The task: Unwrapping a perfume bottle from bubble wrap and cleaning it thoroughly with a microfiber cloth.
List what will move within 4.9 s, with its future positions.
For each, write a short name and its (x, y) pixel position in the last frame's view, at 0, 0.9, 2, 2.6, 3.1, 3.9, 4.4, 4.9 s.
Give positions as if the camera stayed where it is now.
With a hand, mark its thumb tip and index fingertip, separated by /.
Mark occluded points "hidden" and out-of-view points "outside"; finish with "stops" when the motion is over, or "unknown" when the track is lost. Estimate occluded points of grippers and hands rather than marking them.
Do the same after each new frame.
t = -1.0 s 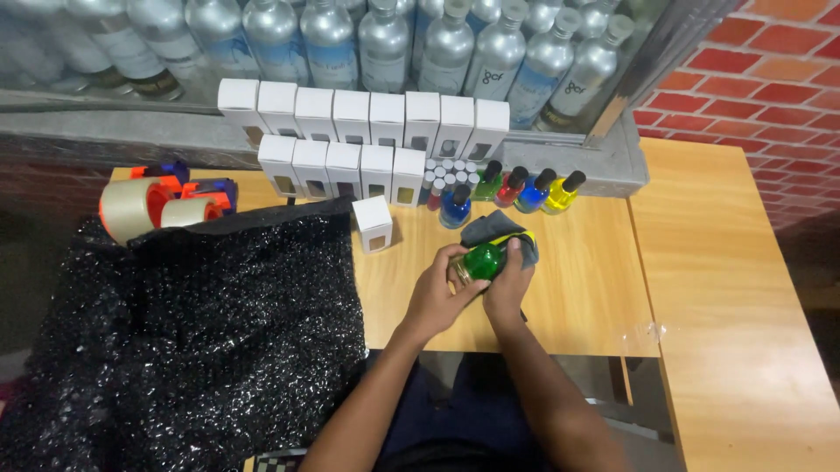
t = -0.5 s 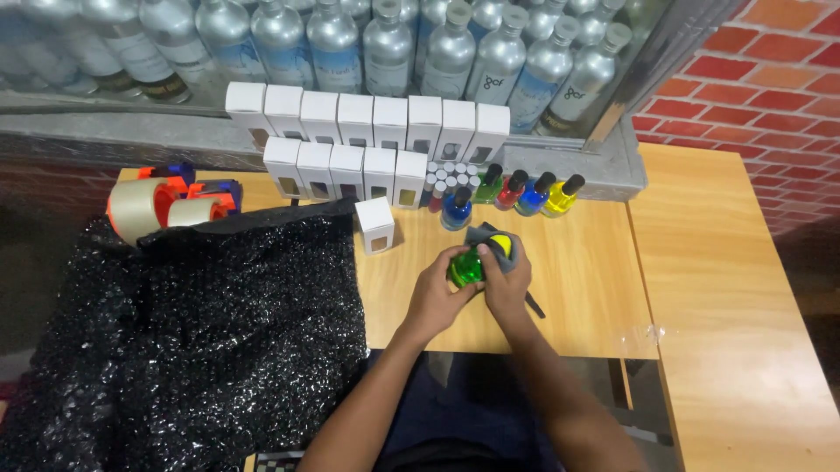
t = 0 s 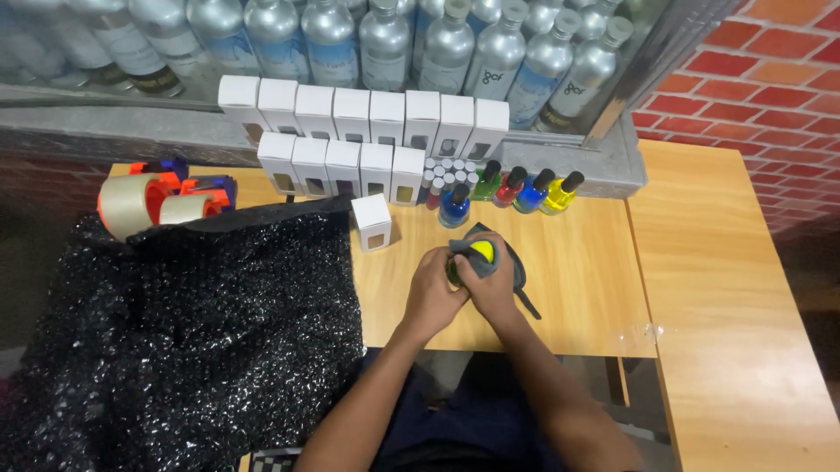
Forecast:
grey and yellow microfiber cloth: (491, 257) (501, 259) (513, 260) (501, 271) (506, 270) (499, 271) (477, 268) (527, 260)
left hand: (471, 286)/(459, 258) (480, 290)/(465, 253) (477, 287)/(468, 252) (469, 297)/(465, 257) (470, 280)/(462, 248) (474, 284)/(468, 250) (482, 299)/(464, 254) (485, 288)/(467, 243)
right hand: (455, 256)/(469, 246) (477, 251)/(480, 249) (483, 269)/(494, 242) (442, 253)/(445, 227) (458, 257)/(460, 222) (516, 257)/(510, 241) (467, 251)/(487, 252) (503, 258)/(519, 231)

